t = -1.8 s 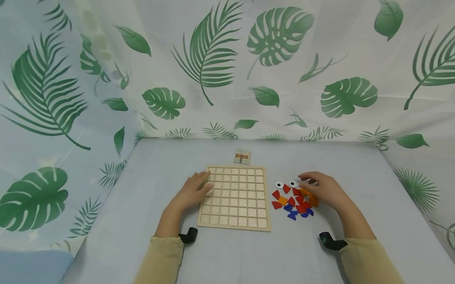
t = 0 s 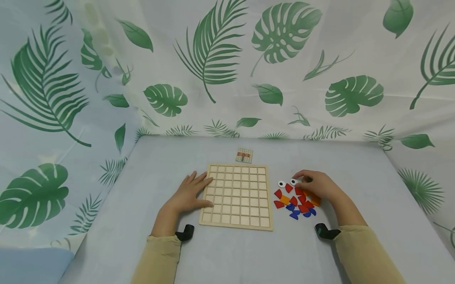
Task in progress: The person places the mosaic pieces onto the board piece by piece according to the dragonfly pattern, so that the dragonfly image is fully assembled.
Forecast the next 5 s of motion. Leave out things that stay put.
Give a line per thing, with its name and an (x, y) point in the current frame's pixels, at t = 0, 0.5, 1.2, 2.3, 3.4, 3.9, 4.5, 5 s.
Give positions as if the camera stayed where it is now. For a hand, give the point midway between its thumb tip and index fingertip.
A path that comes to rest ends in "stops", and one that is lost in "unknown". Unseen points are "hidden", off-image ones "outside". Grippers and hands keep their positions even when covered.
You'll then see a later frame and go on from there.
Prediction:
white eye tile: (294, 181) (292, 178) (260, 167) (229, 176) stops
right hand: (301, 182) (299, 179) (268, 168) (237, 175) (236, 174) (235, 174) (264, 166) (288, 178)

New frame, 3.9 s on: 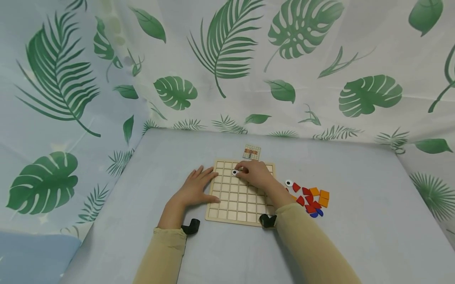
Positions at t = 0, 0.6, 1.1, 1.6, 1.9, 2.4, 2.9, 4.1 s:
white eye tile: (289, 183) (289, 183) (289, 183) (288, 182) (288, 183) (289, 182) (288, 182) (266, 166)
right hand: (243, 171) (273, 164) (297, 177) (298, 182) (296, 183) (296, 183) (296, 183) (274, 168)

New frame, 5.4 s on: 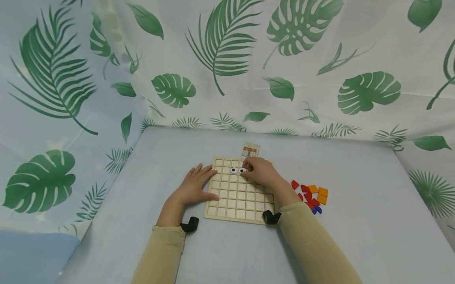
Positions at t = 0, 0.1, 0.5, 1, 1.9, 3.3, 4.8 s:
right hand: (249, 171) (250, 171) (250, 170) (282, 169) (330, 199) (323, 202) (322, 200)

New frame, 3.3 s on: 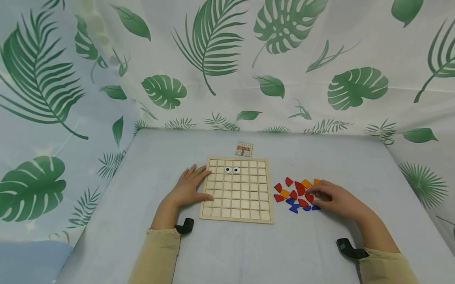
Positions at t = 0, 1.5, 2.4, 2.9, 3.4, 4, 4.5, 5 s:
red quarter-circle tile: (309, 197) (308, 195) (287, 182) (258, 175) (243, 177) (237, 178) stops
right hand: (316, 198) (316, 196) (294, 184) (265, 176) (248, 177) (241, 178) (241, 177) (242, 181)

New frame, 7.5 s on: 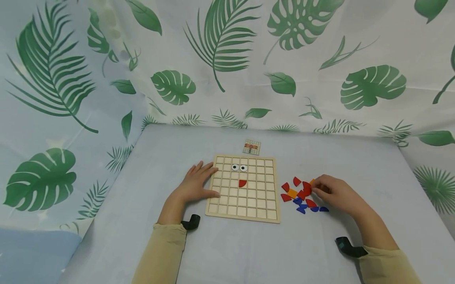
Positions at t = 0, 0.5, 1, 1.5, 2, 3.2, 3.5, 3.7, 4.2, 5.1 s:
red quarter-circle tile: (306, 185) (306, 185) (306, 184) (306, 183) (307, 182) (265, 167) (250, 171) (246, 172) (242, 176) (243, 176)
right hand: (318, 191) (317, 187) (313, 186) (312, 184) (312, 185) (272, 168) (257, 171) (253, 173) (249, 177) (275, 170)

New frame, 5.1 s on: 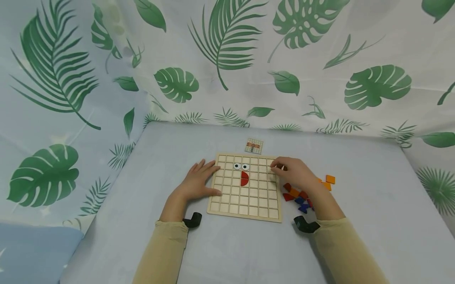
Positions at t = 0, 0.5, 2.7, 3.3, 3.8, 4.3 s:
red quarter-circle tile: (298, 181) (298, 181) (299, 179) (293, 175) (274, 170) (254, 170)
right hand: (278, 169) (308, 176) (308, 179) (302, 176) (284, 171) (264, 171)

